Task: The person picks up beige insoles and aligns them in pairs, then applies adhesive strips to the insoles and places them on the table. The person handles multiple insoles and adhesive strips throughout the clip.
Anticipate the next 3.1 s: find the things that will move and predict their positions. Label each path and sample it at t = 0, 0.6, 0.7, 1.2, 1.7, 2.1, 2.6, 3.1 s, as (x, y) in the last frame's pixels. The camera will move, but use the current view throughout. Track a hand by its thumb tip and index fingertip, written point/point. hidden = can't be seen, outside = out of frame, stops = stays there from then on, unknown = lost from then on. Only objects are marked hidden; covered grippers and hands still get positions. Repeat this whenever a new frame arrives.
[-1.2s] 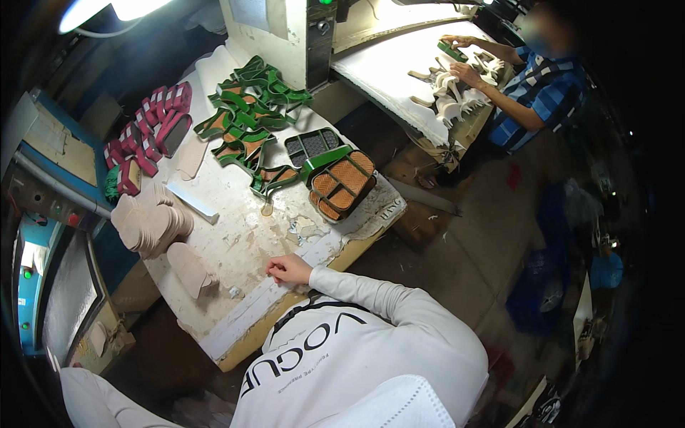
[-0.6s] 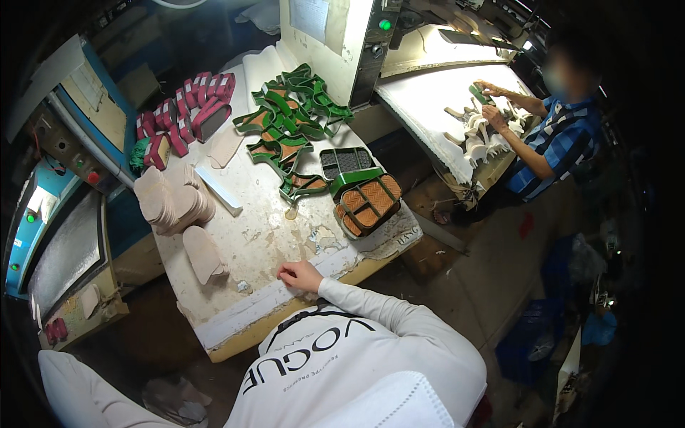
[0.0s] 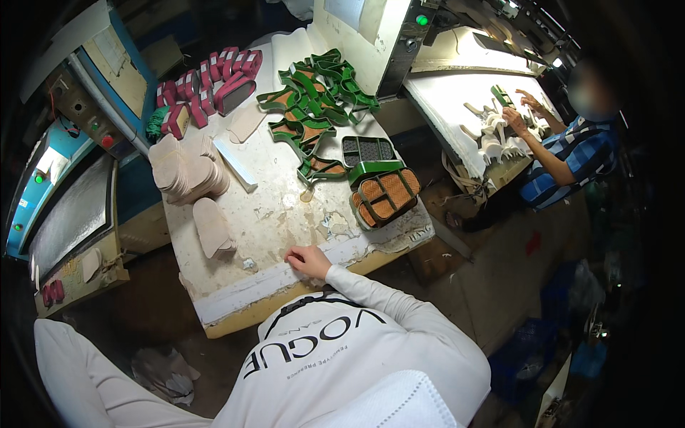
yellow rubber band: (306, 196) (306, 196) (306, 196) (306, 196) (305, 198) (286, 184) (263, 168) (263, 168)
left hand: outside outside outside (240, 359)/(235, 346) (256, 382)/(251, 377) (252, 386)/(246, 379) (272, 398)/(269, 392) (283, 392)/(281, 389)
right hand: (290, 258)/(288, 257) (292, 262)/(291, 262) (293, 264)/(292, 264) (311, 232)/(306, 213) (305, 225)/(303, 207) (285, 235)/(287, 234) (275, 219)/(267, 208) (276, 228)/(267, 219)

